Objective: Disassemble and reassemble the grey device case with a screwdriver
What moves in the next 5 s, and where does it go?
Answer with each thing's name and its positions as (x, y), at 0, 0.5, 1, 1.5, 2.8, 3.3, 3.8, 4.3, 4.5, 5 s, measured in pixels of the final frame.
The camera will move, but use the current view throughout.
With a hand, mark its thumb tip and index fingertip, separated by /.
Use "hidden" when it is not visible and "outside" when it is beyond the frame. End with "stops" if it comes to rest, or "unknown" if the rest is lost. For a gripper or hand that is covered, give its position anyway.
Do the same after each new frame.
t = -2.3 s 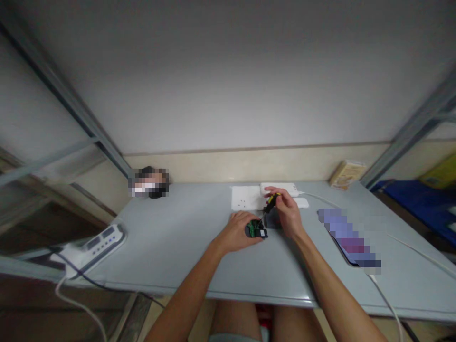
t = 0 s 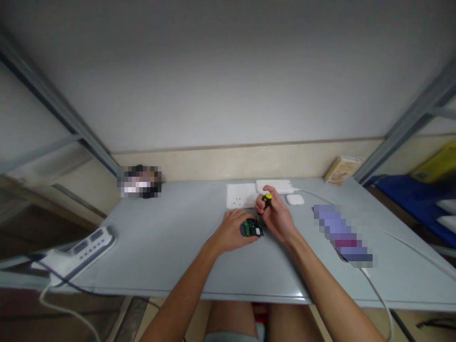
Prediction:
left hand: (256, 238)/(255, 222) (257, 238)/(256, 222) (256, 238)/(256, 220) (257, 238)/(256, 220) (250, 225)/(251, 224) (243, 219)/(245, 223) (240, 221)/(245, 222) (253, 241)/(253, 219) (255, 240)/(253, 215) (256, 234)/(254, 211)
right hand: (273, 191)/(265, 191) (274, 190)/(266, 199) (277, 188)/(267, 199) (277, 189)/(268, 199) (286, 183)/(280, 193) (292, 184)/(287, 190) (277, 189)/(271, 192) (281, 187)/(276, 190) (287, 184)/(282, 188) (279, 191)/(270, 195)

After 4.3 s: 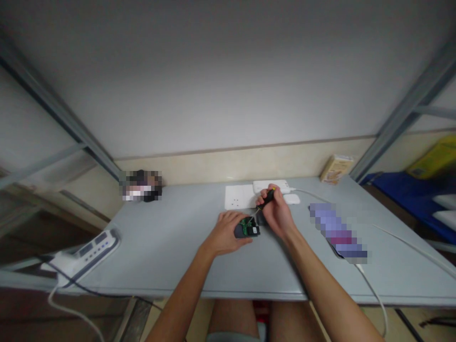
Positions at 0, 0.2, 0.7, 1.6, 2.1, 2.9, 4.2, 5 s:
black and yellow screwdriver: (262, 205) (265, 204) (257, 206) (252, 205) (269, 204) (274, 201) (296, 235) (277, 223)
left hand: (251, 241)/(251, 219) (253, 240)/(251, 215) (253, 234)/(251, 212) (231, 222)/(237, 218) (237, 208)/(239, 210) (236, 220)/(239, 214) (231, 236)/(233, 220) (233, 229)/(231, 214)
right hand: (275, 187)/(270, 190) (280, 184)/(277, 188) (271, 191)/(264, 195) (267, 192)/(263, 194) (286, 186)/(282, 191) (281, 188)/(286, 188) (294, 232)/(306, 235) (272, 219)/(277, 218)

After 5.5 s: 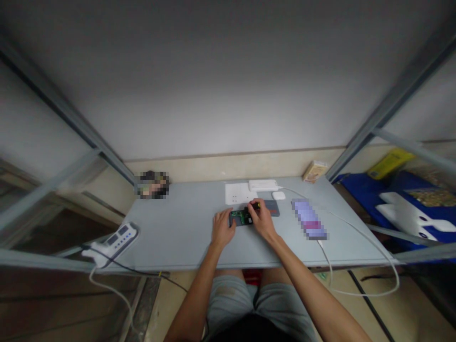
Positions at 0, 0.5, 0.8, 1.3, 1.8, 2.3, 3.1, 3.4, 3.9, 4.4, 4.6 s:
black and yellow screwdriver: (253, 207) (249, 205) (242, 203) stops
right hand: (248, 205)/(250, 203) (245, 203)/(246, 202) (243, 202)/(236, 194) (241, 198)/(234, 192) (243, 198)/(237, 191) (242, 198)/(238, 195) (240, 198)/(236, 195) (242, 197)/(237, 195) (243, 196)/(240, 194) stops

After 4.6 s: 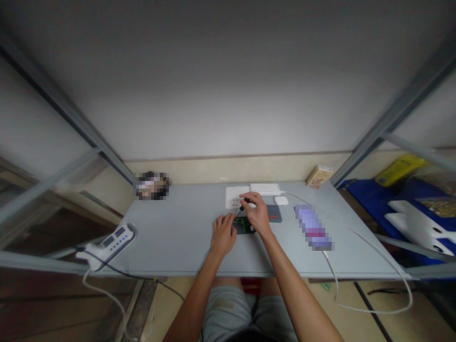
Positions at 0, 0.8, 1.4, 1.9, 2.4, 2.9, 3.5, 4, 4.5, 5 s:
right hand: (243, 200)/(239, 195) (243, 200)/(240, 196) (241, 202)/(238, 198) (240, 200)/(240, 200) (244, 199)/(243, 195) (245, 196)/(241, 193) (242, 197)/(242, 194) (251, 192)/(251, 195) (249, 191)/(246, 196) (242, 194)/(238, 199)

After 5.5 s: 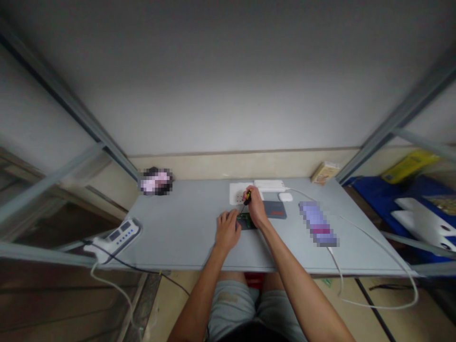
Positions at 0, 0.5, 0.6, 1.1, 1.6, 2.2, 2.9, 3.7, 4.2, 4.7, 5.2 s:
right hand: (253, 186)/(248, 190) (255, 188)/(250, 190) (255, 188)/(252, 191) (255, 186)/(247, 190) (255, 188)/(250, 196) (255, 188)/(250, 197) (253, 188)/(248, 197) (252, 189)/(247, 197) stops

